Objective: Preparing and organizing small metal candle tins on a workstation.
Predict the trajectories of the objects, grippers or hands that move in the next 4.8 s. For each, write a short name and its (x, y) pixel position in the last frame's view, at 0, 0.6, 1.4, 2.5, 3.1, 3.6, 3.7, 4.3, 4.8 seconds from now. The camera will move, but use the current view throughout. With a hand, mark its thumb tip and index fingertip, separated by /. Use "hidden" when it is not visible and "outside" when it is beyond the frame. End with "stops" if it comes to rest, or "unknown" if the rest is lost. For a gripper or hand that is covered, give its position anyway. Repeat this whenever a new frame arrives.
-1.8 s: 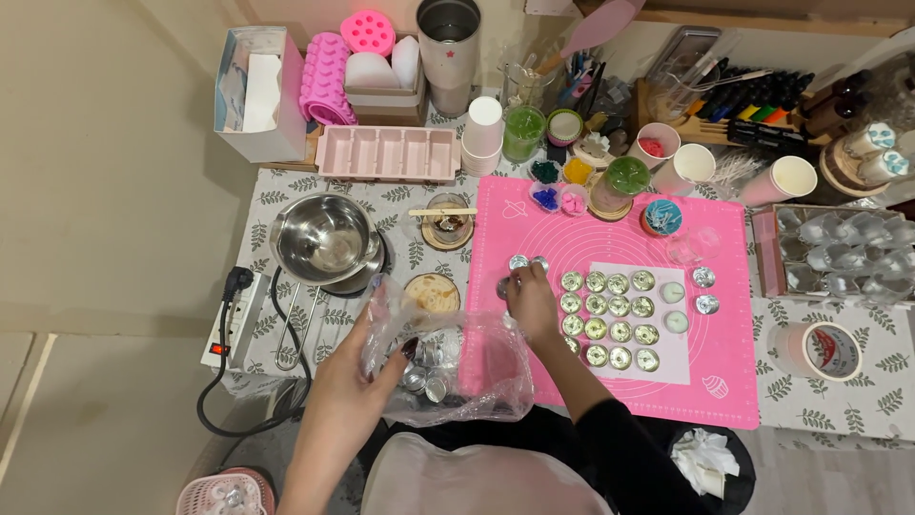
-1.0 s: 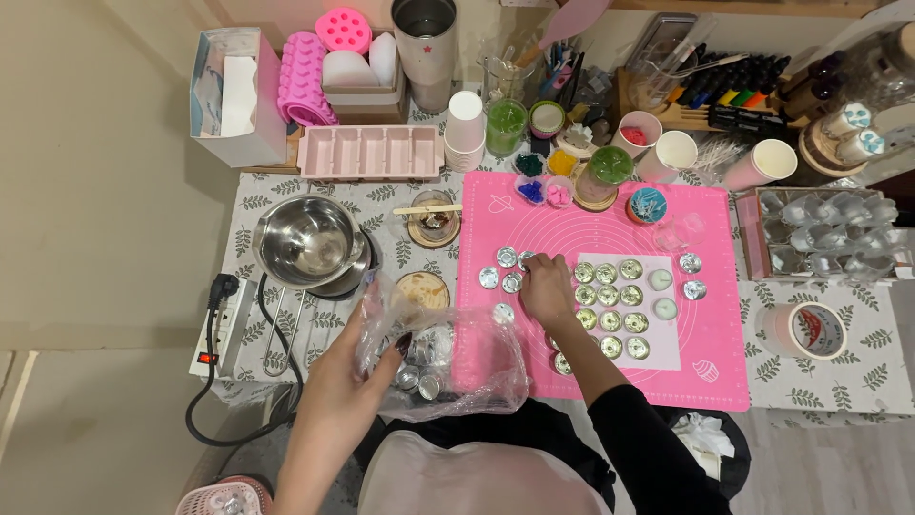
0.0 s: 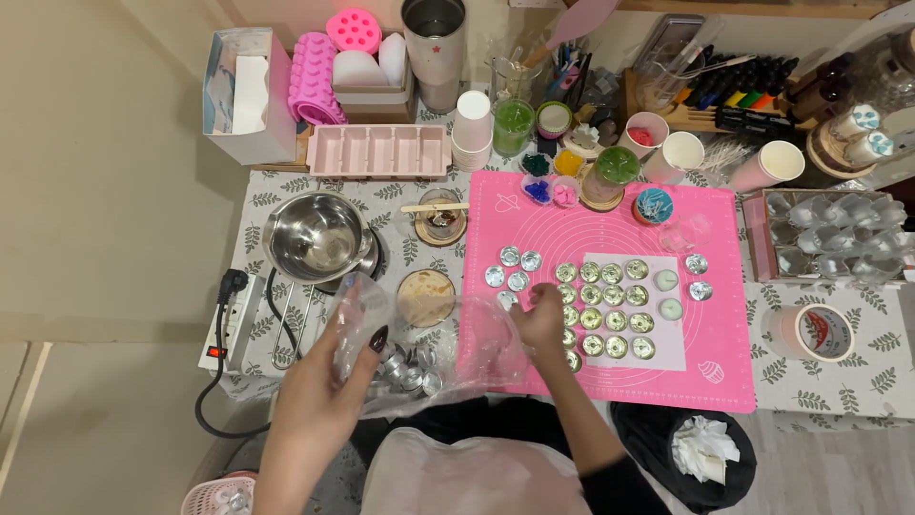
clear plastic bag of tins: (426, 355) (426, 363) (432, 356) (436, 365) (441, 376) (437, 378) (438, 377) (436, 377) (417, 358)
small silver candle tin: hidden hidden (489, 298) (521, 301) (538, 295) (544, 286) stops
small silver candle tin: hidden hidden hidden hidden hidden (531, 339) (528, 333) (528, 307) (532, 305)
small silver candle tin: hidden hidden hidden (449, 320) (448, 334) (445, 337) (445, 335) (439, 339) (459, 326)
left hand: (377, 350)/(353, 309) (368, 336)/(364, 299) (467, 328)/(428, 254) (454, 337)/(419, 271) (453, 352)/(431, 289) (450, 355)/(422, 287) (451, 355)/(429, 290) (445, 359)/(426, 297) (455, 350)/(426, 305)
right hand: (515, 302)/(531, 289) (424, 363)/(420, 320) (498, 300)/(481, 293) (520, 324)/(518, 310) (536, 303)/(536, 300) (536, 331)/(530, 337) (534, 332)/(533, 329) (530, 308)/(553, 286) (449, 339)/(460, 309)

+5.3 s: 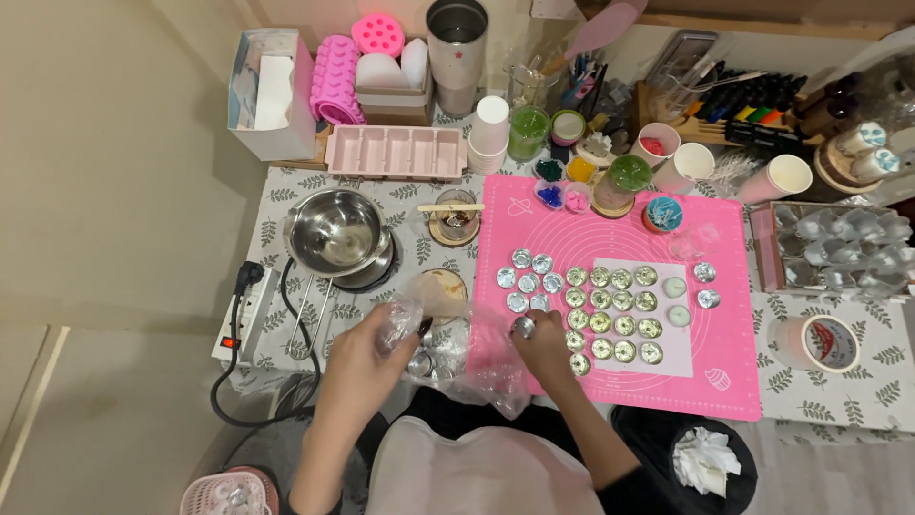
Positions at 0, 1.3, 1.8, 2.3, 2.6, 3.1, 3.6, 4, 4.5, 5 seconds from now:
clear plastic bag of tins: (450, 358) (442, 358) (458, 359) (457, 361) (454, 358) (422, 348) (444, 364) (460, 357) (446, 369) (456, 361)
small silver candle tin: hidden (455, 320) (551, 331) (540, 325) stops
small silver candle tin: hidden hidden (453, 315) (445, 323) (453, 328) (472, 334) (554, 339) (533, 349) (527, 339) (527, 339)
left hand: (415, 338)/(396, 307) (456, 345)/(412, 274) (464, 333)/(420, 265) (455, 342)/(406, 269) (463, 348)/(415, 276) (466, 362)/(447, 283) (446, 355)/(411, 277) (419, 324)/(406, 302) (398, 323)/(409, 284) (397, 323)/(404, 283)
right hand: (514, 331)/(526, 316) (455, 352)/(463, 306) (533, 338)/(554, 320) (531, 331)/(543, 329) (532, 335)/(542, 326) (465, 352)/(479, 319) (533, 351)/(543, 326) (535, 362)/(539, 343) (453, 353)/(450, 339) (415, 353)/(409, 334)

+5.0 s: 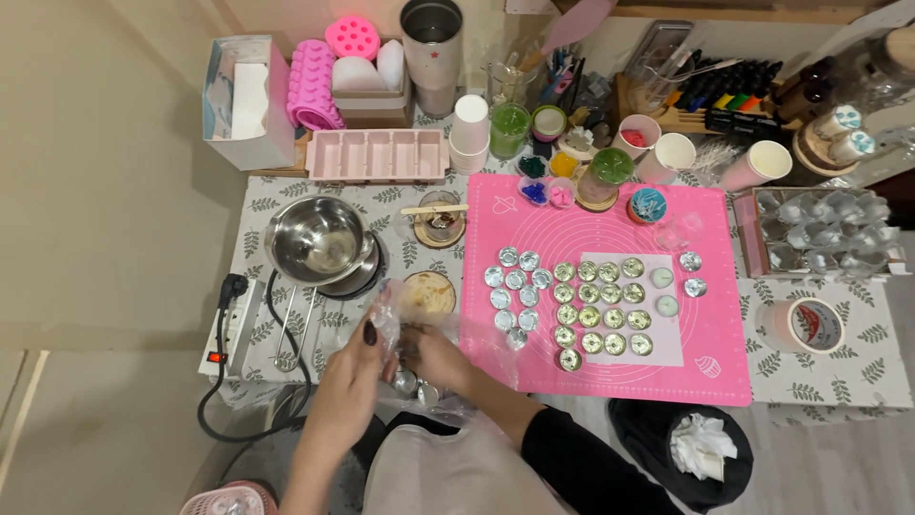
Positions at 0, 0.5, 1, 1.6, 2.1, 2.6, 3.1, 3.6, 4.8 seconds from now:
small silver candle tin: hidden hidden (484, 305) (543, 247) stops
small silver candle tin: hidden hidden hidden hidden hidden hidden (440, 327) (483, 336) (538, 228)
left hand: (378, 333)/(385, 291) (380, 304)/(402, 287) (383, 293)/(402, 319) (394, 293)/(397, 269) (377, 290)/(394, 270) (374, 301)/(398, 303) (346, 310)/(382, 344) (356, 314)/(383, 347) (378, 303)/(383, 264)
right hand: (403, 358)/(396, 339) (418, 360)/(421, 351) (485, 327)/(474, 298) (545, 257)/(542, 235) (497, 253)/(506, 237) (394, 363)/(395, 339) (458, 308)/(431, 310) (493, 338)/(472, 316) (537, 241)/(552, 225)

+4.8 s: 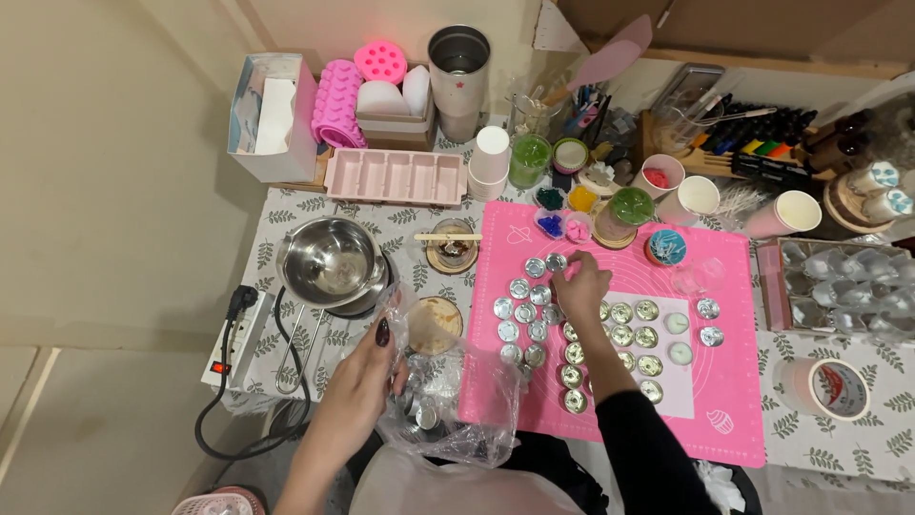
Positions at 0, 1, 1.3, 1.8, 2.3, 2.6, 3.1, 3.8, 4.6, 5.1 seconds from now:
small silver candle tin: hidden hidden hidden hidden hidden hidden hidden (541, 397) (540, 376) (543, 369)
left hand: (387, 335)/(396, 292) (389, 343)/(412, 322) (391, 330)/(413, 314) (390, 328)/(400, 293) (382, 328)/(393, 300) (392, 342)/(396, 302) (373, 348)/(379, 302) (380, 337)/(381, 291) stops
right hand: (553, 273)/(570, 258) (423, 364)/(419, 346) (433, 357)/(425, 344) (589, 266)/(593, 264) (526, 305)/(519, 299) (398, 392)/(403, 365) (416, 377)/(409, 366) (538, 408)/(538, 402) (536, 389)/(536, 384) (515, 391)/(519, 373)

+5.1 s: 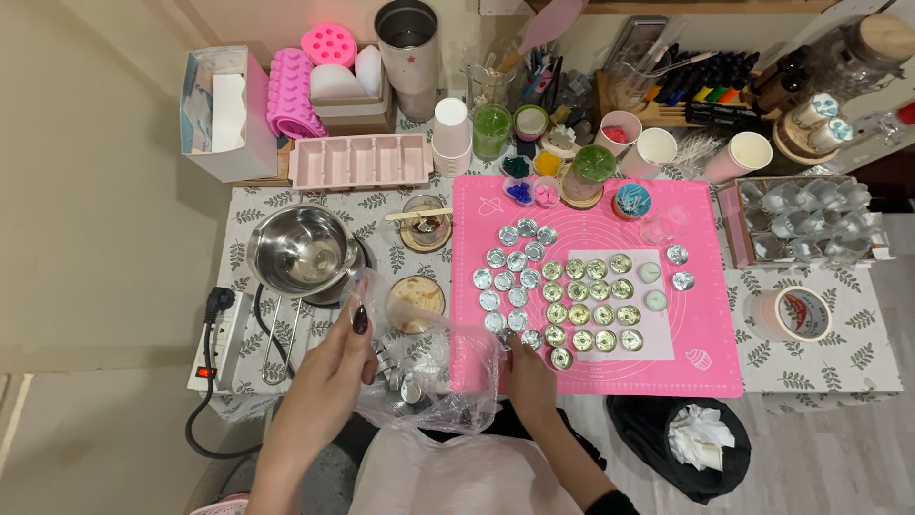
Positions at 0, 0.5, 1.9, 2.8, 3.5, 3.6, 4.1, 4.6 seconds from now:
clear plastic bag of tins: (429, 369) (427, 369) (403, 432) (559, 476) (665, 444) (667, 441) (638, 443) (593, 433)
small silver candle tin: (506, 339) (506, 340) (557, 360) (557, 360) hidden hidden hidden hidden
left hand: (367, 323)/(361, 279) (360, 321)/(356, 282) (287, 463)/(262, 428) outside/(495, 448) (671, 468)/(647, 392) (662, 460)/(639, 396) (582, 464)/(553, 424) (537, 428)/(522, 389)
right hand: (509, 360)/(511, 342) (512, 357)/(514, 346) (476, 428)/(477, 416) (539, 496)/(498, 456) (673, 353)/(635, 354) (674, 353)/(635, 351) (666, 453)/(674, 401) (646, 386)/(628, 352)

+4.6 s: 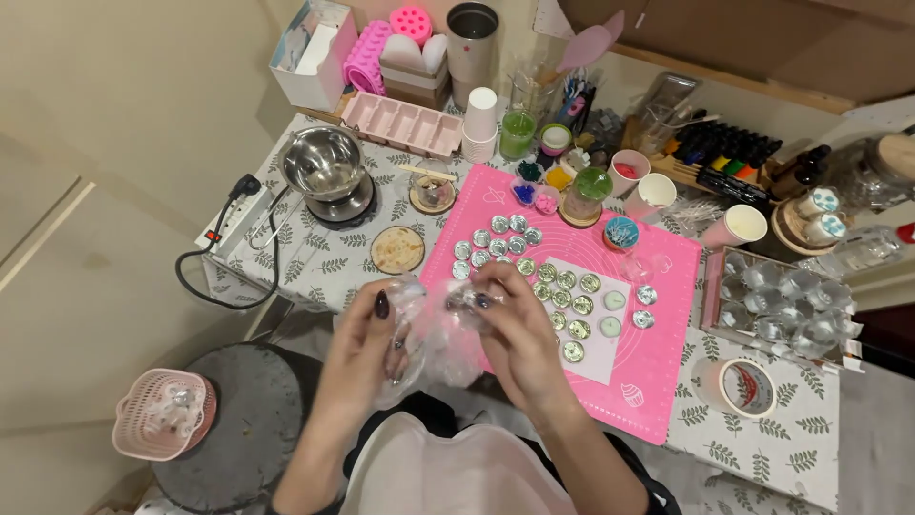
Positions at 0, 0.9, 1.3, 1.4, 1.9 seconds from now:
clear plastic bag of tins: (429, 336) (399, 294) (405, 278) (406, 275) (420, 260)
left hand: (387, 313)/(395, 290) (391, 238)/(410, 199) (414, 210)/(436, 226) (415, 212)/(432, 232) (415, 233)/(443, 196)
right hand: (483, 314)/(480, 283) (433, 221)/(451, 164) (410, 241)/(418, 193) (418, 240)/(411, 200) (473, 197)/(459, 196)

